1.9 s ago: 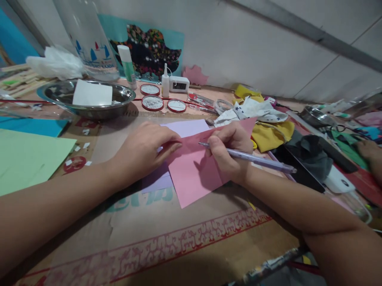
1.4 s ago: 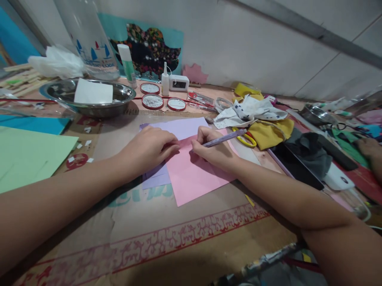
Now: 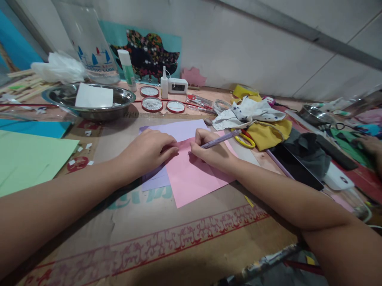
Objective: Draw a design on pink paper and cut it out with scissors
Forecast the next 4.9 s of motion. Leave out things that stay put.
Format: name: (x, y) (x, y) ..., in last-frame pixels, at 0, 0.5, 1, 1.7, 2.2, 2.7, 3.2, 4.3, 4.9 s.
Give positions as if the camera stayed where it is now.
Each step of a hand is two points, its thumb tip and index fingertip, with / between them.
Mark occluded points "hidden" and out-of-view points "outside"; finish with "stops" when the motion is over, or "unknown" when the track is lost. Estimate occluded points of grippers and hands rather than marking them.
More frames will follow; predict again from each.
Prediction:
pink paper sheet: (196, 172) (196, 173) (196, 172) (194, 155) (193, 153) (189, 153) (188, 154) (187, 153) (186, 148)
purple pen: (217, 141) (218, 140) (219, 140) (237, 130) (250, 132) (231, 137) (224, 133) (220, 132) (236, 131)
left hand: (177, 150)/(174, 152) (178, 150)/(174, 153) (178, 150)/(174, 153) (172, 136)/(171, 139) (177, 143)/(179, 139) (174, 144)/(171, 150) (173, 143)/(170, 149) (172, 146)/(173, 148) (169, 137)/(172, 138)
right hand: (190, 144)/(200, 147) (190, 145)/(200, 148) (191, 145)/(200, 148) (216, 109)/(210, 113) (223, 104)/(215, 109) (200, 125)/(192, 142) (194, 134)/(205, 137) (192, 134)/(202, 138) (207, 119)/(209, 130)

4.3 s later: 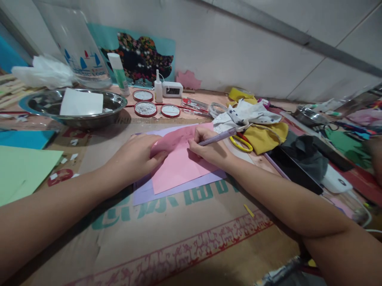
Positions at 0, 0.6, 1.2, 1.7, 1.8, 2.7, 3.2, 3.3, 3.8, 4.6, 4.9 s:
pink paper sheet: (183, 160) (181, 154) (181, 151) (179, 151) (181, 153) (180, 144) (176, 152) (174, 152) (177, 153) stops
purple pen: (216, 137) (233, 137) (231, 139) (224, 137) (227, 140) (270, 138) (237, 144) (227, 142) (237, 142) (225, 138) (225, 137)
left hand: (167, 153)/(167, 155) (163, 144)/(167, 145) (161, 144)/(169, 142) (162, 143)/(167, 141) (161, 144)/(166, 143) (145, 136)/(154, 132) (152, 142)/(156, 142) (152, 143)/(156, 142) (148, 143)/(154, 140) (146, 148)/(156, 141) (146, 147)/(156, 140)
right hand: (188, 140)/(198, 144) (202, 125)/(205, 135) (204, 125)/(202, 138) (199, 127)/(197, 139) (199, 129)/(197, 141) (230, 117)/(220, 135) (200, 142)/(207, 140) (197, 141)/(207, 141) (204, 138)/(214, 142) (200, 140)/(210, 142) (199, 139)/(209, 142)

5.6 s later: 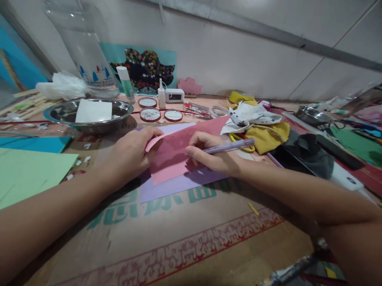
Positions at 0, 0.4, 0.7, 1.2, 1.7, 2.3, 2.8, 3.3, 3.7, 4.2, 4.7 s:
pink paper sheet: (177, 153) (178, 153) (176, 155) (177, 156) (178, 155) (181, 158) (179, 155) (178, 155) (178, 155) (181, 157) (182, 162)
purple pen: (224, 147) (220, 145) (217, 139) (217, 141) (217, 140) (223, 146) (219, 140) (217, 140) (217, 140) (227, 152) (214, 150)
left hand: (161, 143)/(163, 139) (162, 145)/(164, 141) (160, 147)/(165, 141) (156, 149)/(165, 143) (158, 149)/(164, 142) (167, 147)/(168, 143) (163, 145)/(165, 143) (164, 145)/(165, 143) (163, 145)/(165, 143) (166, 147)/(168, 144) (166, 152)/(172, 146)
right hand: (185, 148)/(194, 152) (187, 145)/(197, 144) (190, 142)/(200, 144) (189, 144)/(197, 145) (191, 143)/(200, 146) (185, 149)/(190, 150) (192, 144)/(202, 146) (190, 145)/(200, 147) (191, 145)/(200, 147) (187, 147)/(196, 148) (183, 152)/(192, 155)

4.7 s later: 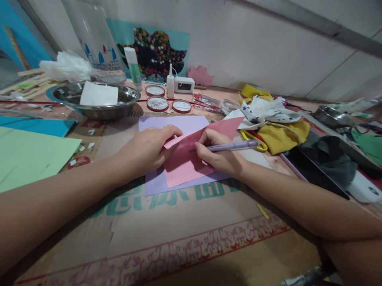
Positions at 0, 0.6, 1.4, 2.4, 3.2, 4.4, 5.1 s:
pink paper sheet: (189, 156) (187, 158) (189, 149) (191, 146) (193, 163) (185, 141) (210, 107)
purple pen: (227, 146) (223, 147) (247, 142) (273, 96) (227, 98) hidden hidden
left hand: (173, 144)/(180, 139) (171, 146)/(180, 138) (175, 139)/(177, 135) (164, 141)/(170, 135) (164, 154)/(172, 151) (163, 131)/(169, 121) (170, 98)/(180, 102)
right hand: (192, 146)/(201, 150) (191, 148)/(200, 152) (208, 133)/(217, 144) (317, 33)/(276, 95) (235, 66)/(238, 86) (189, 124)/(182, 103) (235, 78)/(222, 95)

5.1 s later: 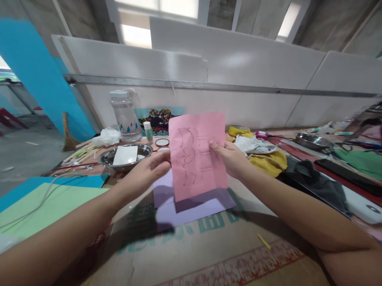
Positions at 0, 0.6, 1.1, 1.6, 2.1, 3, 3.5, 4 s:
pink paper sheet: (198, 156) (178, 183) (179, 184) (180, 184) (180, 184) (180, 185) (183, 183) (183, 162)
yellow-handled scissors: (242, 169) (242, 169) (242, 169) (242, 169) (242, 169) (242, 169) (234, 164) (232, 134)
white patterned cloth: (254, 145) (229, 156) (249, 145) (252, 145) (255, 144) (243, 147) (250, 141) (250, 141)
left hand: (173, 161)/(179, 155) (171, 176)/(170, 166) (170, 176)/(168, 163) (170, 175)/(168, 163) (171, 174)/(167, 163) (171, 174)/(168, 165) (173, 179)/(170, 161) (169, 160)/(169, 161)
right hand: (207, 142)/(204, 147) (228, 149)/(228, 149) (234, 156)/(228, 155) unknown

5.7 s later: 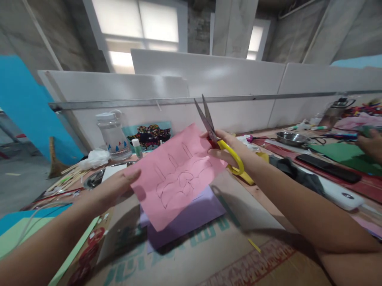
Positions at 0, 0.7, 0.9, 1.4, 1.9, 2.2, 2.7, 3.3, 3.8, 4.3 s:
pink paper sheet: (176, 175) (137, 159) (138, 161) (145, 165) (144, 169) (146, 169) (148, 170) (147, 170) (146, 171) (144, 171)
yellow-handled scissors: (217, 143) (199, 165) (195, 173) (193, 178) stops
left hand: (146, 167)/(151, 173) (138, 161)/(135, 171) (132, 158)/(134, 163) (136, 162)/(138, 166) (136, 160)/(139, 165) (137, 162)/(138, 168) (140, 164)/(140, 173) (140, 164)/(141, 169) (139, 163)/(139, 171) (138, 164)/(134, 177)
right hand: (210, 153)/(202, 140) (187, 164)/(188, 166) (183, 176)/(184, 176) (180, 181)/(182, 182) (178, 183)/(183, 182) (181, 180)/(182, 182) (184, 180)/(185, 184) (181, 179)/(185, 184) (180, 179)/(184, 182) (177, 180)/(184, 183)

